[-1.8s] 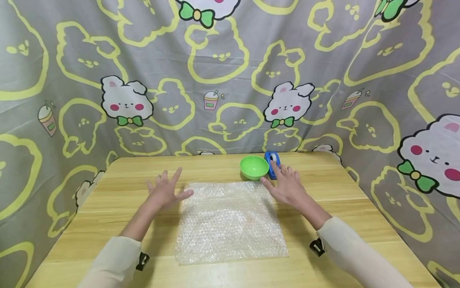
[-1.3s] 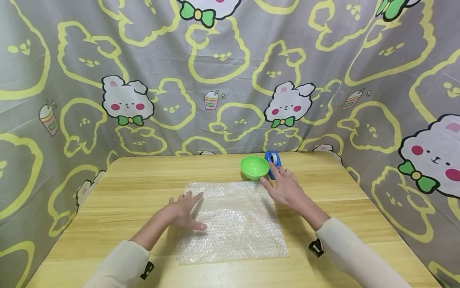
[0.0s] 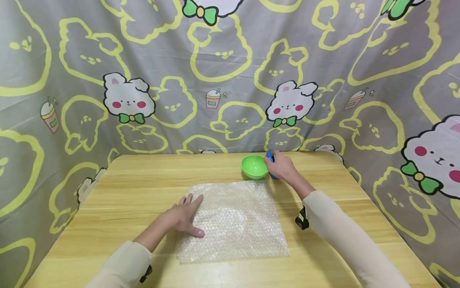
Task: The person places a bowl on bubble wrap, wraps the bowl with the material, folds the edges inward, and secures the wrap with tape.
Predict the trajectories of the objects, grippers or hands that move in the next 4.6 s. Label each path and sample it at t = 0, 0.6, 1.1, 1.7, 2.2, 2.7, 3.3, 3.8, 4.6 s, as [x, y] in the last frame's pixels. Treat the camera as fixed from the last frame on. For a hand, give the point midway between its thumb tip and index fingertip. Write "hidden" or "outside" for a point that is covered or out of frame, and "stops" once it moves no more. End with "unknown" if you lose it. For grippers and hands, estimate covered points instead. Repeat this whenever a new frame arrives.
green plastic bowl: [255, 166] [255, 166] [255, 166] [255, 167] [254, 165] [241, 172] [231, 193] [231, 202] [232, 203]
right hand: [270, 155] [268, 161] [269, 162] [269, 163] [268, 160] [255, 166] [243, 186] [243, 193] [240, 194]

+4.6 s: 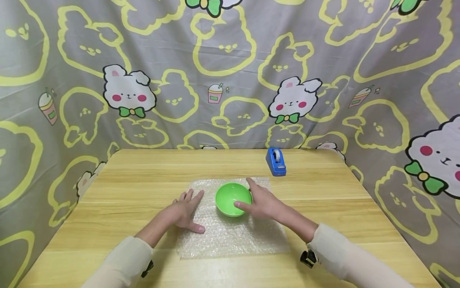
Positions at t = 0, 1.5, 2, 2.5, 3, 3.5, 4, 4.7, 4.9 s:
left hand: [202, 213] [202, 212] [204, 201] [197, 181] [196, 191] [194, 184] [206, 174] [227, 181] [229, 180]
right hand: [241, 191] [236, 199] stops

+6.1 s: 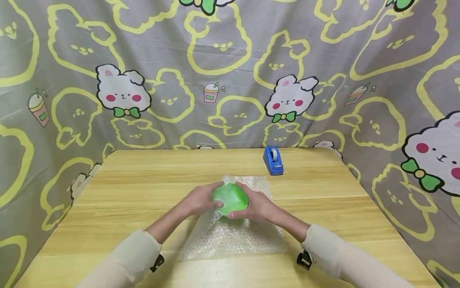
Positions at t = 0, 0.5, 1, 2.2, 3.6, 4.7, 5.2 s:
right hand: [232, 199] [233, 199] [232, 200] [232, 200] [253, 182] [246, 181] [241, 185]

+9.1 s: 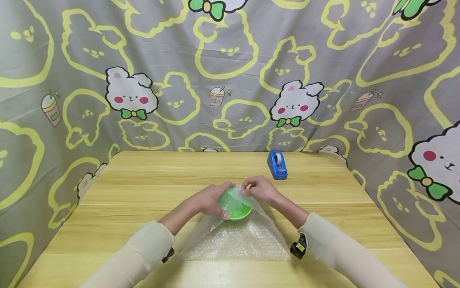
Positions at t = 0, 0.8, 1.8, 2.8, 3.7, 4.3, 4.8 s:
right hand: [241, 193] [240, 189] [244, 188] [247, 196] [250, 199] [257, 209] [253, 220]

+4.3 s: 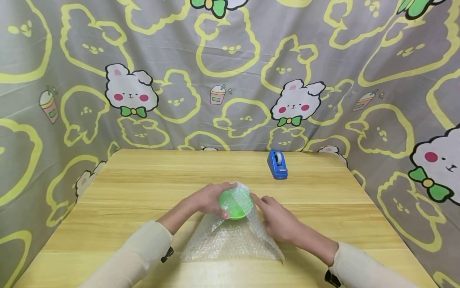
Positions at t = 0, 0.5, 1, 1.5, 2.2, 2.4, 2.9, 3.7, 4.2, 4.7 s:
clear bubble wrap sheet: [234, 222] [234, 222] [230, 223] [230, 223] [226, 220] [225, 219] [224, 219] stops
right hand: [257, 208] [254, 220] [250, 220] [250, 221] [252, 209] [249, 204] [245, 195] [244, 190] stops

